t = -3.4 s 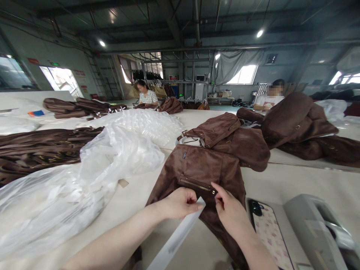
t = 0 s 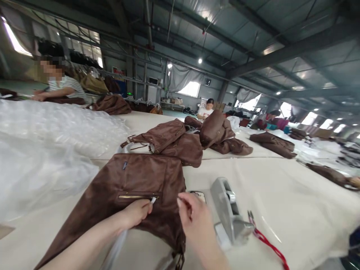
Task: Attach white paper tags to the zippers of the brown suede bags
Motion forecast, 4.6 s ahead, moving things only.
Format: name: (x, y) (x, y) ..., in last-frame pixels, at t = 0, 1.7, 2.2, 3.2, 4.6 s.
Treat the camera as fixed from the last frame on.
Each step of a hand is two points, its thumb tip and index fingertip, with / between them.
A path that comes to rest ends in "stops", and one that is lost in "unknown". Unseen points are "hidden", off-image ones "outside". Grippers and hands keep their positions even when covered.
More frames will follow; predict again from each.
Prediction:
long white paper strip: (119, 241) (112, 252) (113, 251) (121, 253) (116, 253)

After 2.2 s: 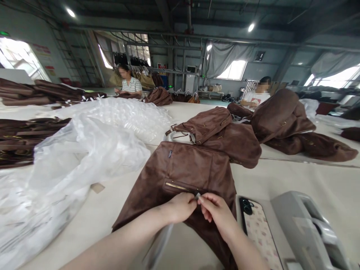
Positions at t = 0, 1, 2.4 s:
long white paper strip: (164, 235) (172, 242) (168, 243)
right hand: (199, 198)/(199, 206) (197, 206)/(197, 214) (200, 202)/(201, 212)

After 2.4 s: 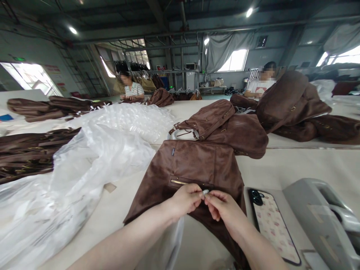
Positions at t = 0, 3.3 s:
left hand: (206, 193)/(203, 199) (149, 159)/(150, 159)
right hand: (205, 195)/(206, 204) (266, 122)/(270, 126)

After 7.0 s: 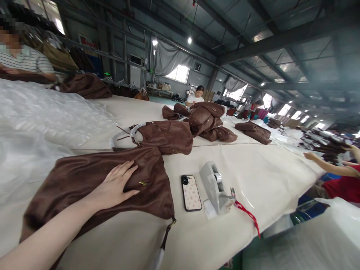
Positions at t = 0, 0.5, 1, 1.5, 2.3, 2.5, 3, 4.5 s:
small white paper tag: (210, 208) (210, 208) (210, 208) (209, 207) (129, 186) (127, 181) (130, 184) (130, 176)
left hand: (137, 190)/(137, 167) (136, 191)/(137, 168) (135, 190)/(137, 168) (135, 190)/(136, 168) (131, 177)/(134, 186) (133, 179)/(132, 183) (134, 185)/(133, 186) (126, 179)/(129, 178)

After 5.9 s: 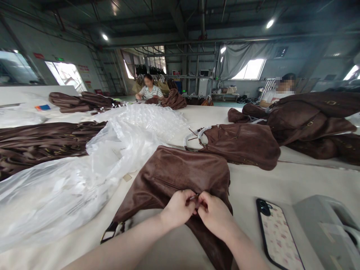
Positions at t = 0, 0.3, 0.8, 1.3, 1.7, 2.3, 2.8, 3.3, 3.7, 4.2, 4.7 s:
small white paper tag: hidden (198, 203) (194, 201) (192, 205) (190, 203) (191, 206) (190, 208) (191, 208) (190, 203) stops
left hand: (195, 203)/(198, 207) (198, 198)/(198, 204) (195, 196)/(193, 201) (194, 196)/(194, 202) (193, 195)/(192, 199) (189, 199)/(191, 205) (192, 199)/(192, 204) (191, 201)/(192, 204) (189, 196)/(194, 201) (189, 197)/(193, 200) (187, 198)/(189, 202)
right hand: (203, 207)/(199, 206) (207, 203)/(204, 207) (212, 200)/(208, 203) (201, 204)/(196, 209) (195, 208)/(191, 213) (197, 205)/(194, 212) (195, 205)/(193, 211) (195, 204)/(193, 208) (199, 202)/(192, 203) (198, 200)/(192, 201) (190, 199)/(189, 206)

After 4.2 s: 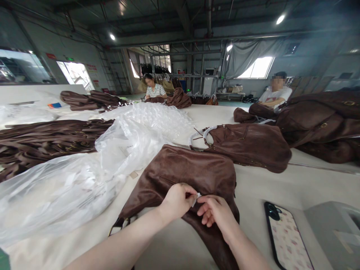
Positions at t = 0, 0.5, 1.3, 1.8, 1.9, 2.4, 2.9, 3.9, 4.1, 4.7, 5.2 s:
left hand: (196, 197)/(200, 200) (194, 197)/(196, 201) (197, 200)/(198, 204) (198, 198)/(197, 209) (199, 199)/(197, 209) (197, 199)/(195, 204) (196, 197)/(194, 201) (197, 197)/(195, 203) (194, 198)/(194, 204) (191, 198)/(196, 191) (192, 201)/(196, 205)
right hand: (204, 200)/(198, 201) (196, 198)/(195, 205) (199, 195)/(201, 206) (198, 197)/(197, 207) (199, 199)/(198, 207) (246, 227)/(242, 232) outside unknown

